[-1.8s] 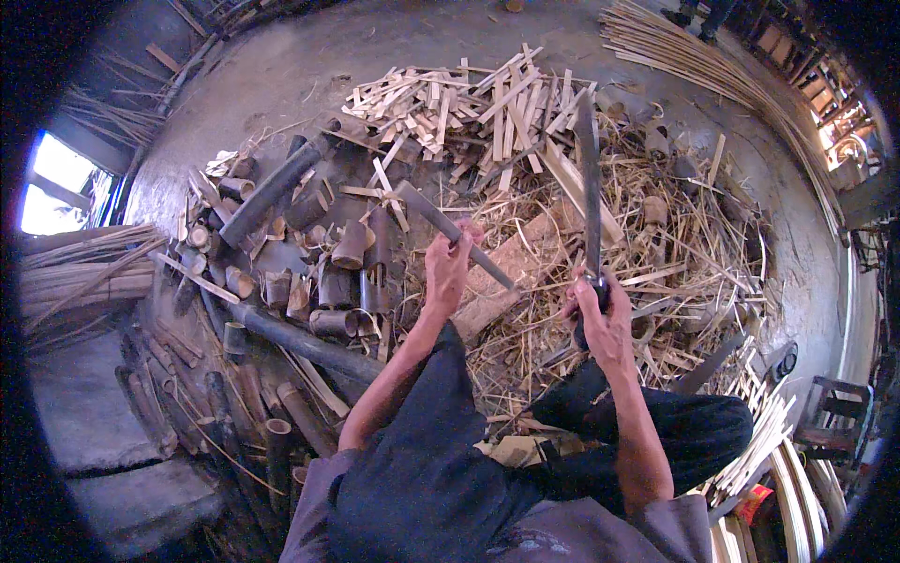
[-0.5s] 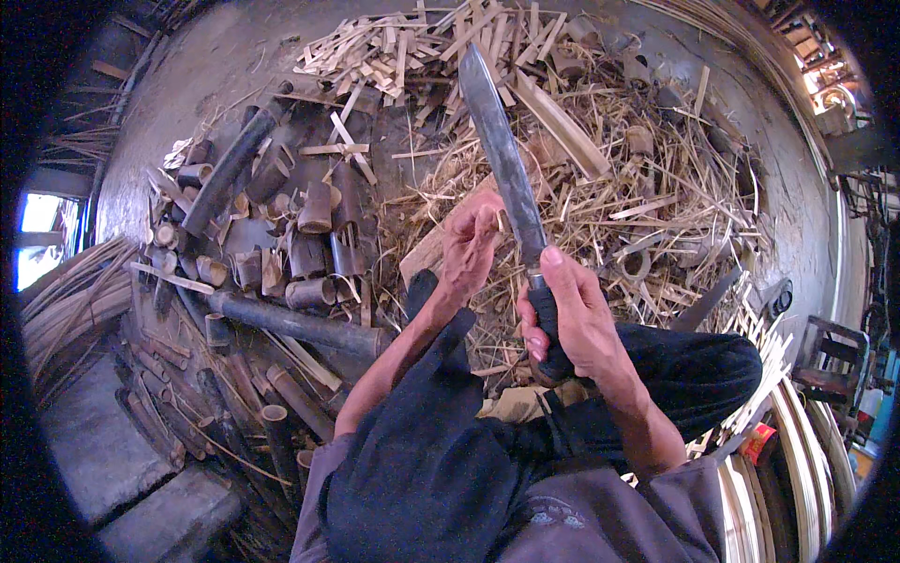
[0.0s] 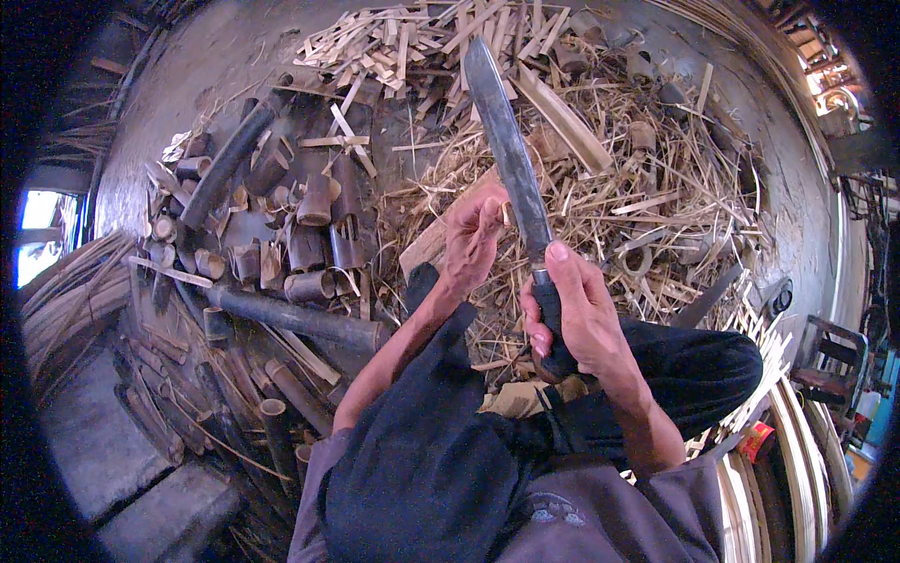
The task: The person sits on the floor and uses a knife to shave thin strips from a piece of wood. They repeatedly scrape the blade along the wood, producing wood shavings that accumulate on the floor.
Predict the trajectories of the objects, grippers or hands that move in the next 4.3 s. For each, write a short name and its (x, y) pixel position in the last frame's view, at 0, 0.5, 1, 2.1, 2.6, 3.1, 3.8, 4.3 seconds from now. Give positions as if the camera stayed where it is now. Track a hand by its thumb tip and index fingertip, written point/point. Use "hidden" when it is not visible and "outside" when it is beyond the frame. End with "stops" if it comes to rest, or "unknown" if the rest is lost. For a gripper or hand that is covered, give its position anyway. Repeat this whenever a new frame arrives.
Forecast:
large knife with black handle: (526, 205) (524, 206) (515, 202) (440, 232) (499, 252) (503, 255) (545, 210) (507, 205)
flat bamboo slat: (503, 215) (503, 216) (502, 216) (451, 240) (434, 223) (448, 293) (414, 190) (481, 217)
left hand: (496, 198)/(515, 209) (500, 201)/(516, 216) (492, 203)/(504, 215) (415, 225)/(420, 215) (373, 233)/(382, 212) (465, 250)/(475, 257) (415, 157)/(407, 141) (479, 208)/(489, 207)
right hand: (557, 239)/(535, 293) (550, 251)/(519, 254) (528, 265)/(521, 219) (475, 279)/(483, 228) (509, 283)/(505, 296) (514, 280)/(507, 289) (551, 247)/(542, 230) (536, 247)/(515, 277)

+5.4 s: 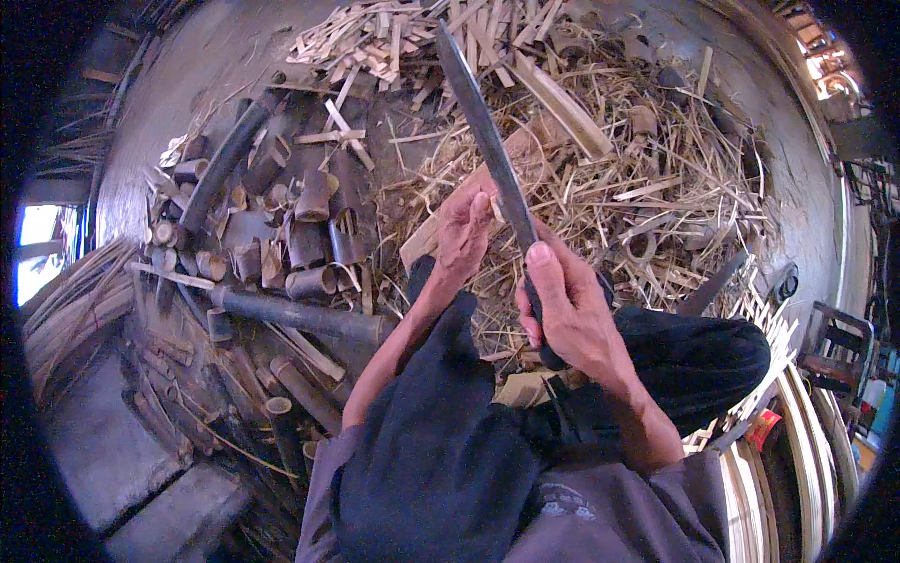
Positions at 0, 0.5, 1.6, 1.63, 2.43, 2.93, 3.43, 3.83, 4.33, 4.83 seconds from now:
large knife with black handle: (510, 197) (494, 186) (511, 190) (507, 196) (465, 244) (497, 238) (519, 195) (558, 183) (503, 152) (558, 180)
flat bamboo slat: (494, 208) (488, 209) (509, 221) (506, 223) (390, 211) (398, 177) (427, 162) (482, 218) (490, 201) (510, 196)
left hand: (483, 195)/(504, 210) (485, 199)/(489, 214) (499, 206)/(516, 212) (490, 208)/(508, 209) (311, 209)/(325, 212) (301, 165)/(353, 147) (420, 148)/(422, 141) (404, 192)/(422, 193) (464, 180)/(506, 193) (498, 187)/(514, 208)
right hand: (535, 251)/(512, 222) (519, 263)/(514, 216) (530, 255)/(532, 213) (524, 257)/(527, 215) (483, 270)/(487, 285) (499, 268)/(502, 245) (524, 255)/(525, 215) (527, 256)/(556, 213) (493, 222)/(536, 154) (582, 233)/(556, 229)

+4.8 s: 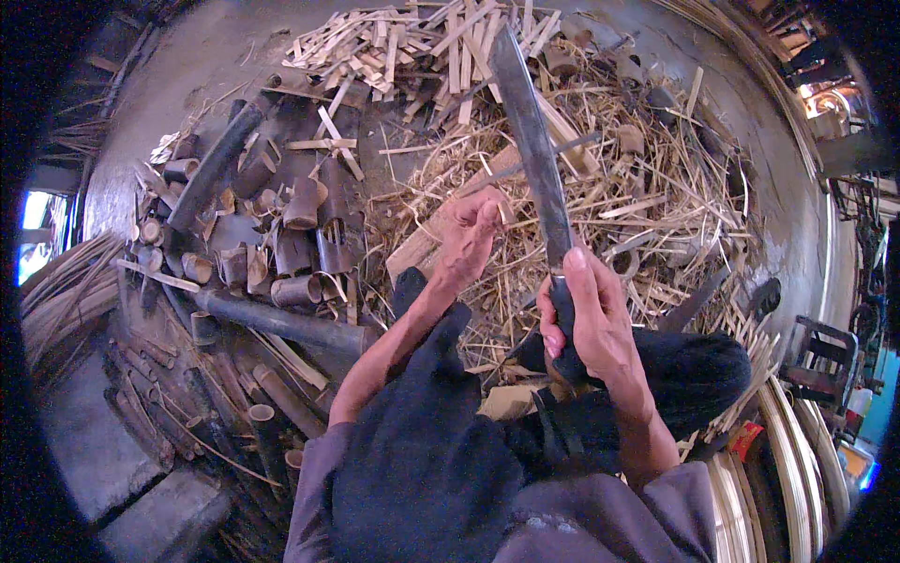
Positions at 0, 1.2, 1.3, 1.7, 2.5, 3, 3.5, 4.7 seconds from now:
large knife with black handle: (548, 200) (537, 211) (529, 199) (542, 198) (479, 179) (518, 173) (546, 168) (508, 218)
flat bamboo slat: (499, 213) (518, 215) (518, 216) (526, 211) (484, 209) (508, 204) (546, 188) (560, 221)
left hand: (489, 204)/(502, 225) (506, 210)/(512, 229) (508, 212)/(511, 228) (512, 208)/(508, 228) (449, 187)/(434, 166) (547, 155)/(537, 141) (582, 158)/(564, 145) (574, 195)/(561, 184)
right hand: (569, 252)/(544, 247) (552, 263)/(537, 235) (548, 267)/(539, 228) (554, 271)/(547, 225) (506, 240)/(510, 205) (517, 216)/(516, 199) (540, 204)/(542, 199) (509, 251)/(513, 255)

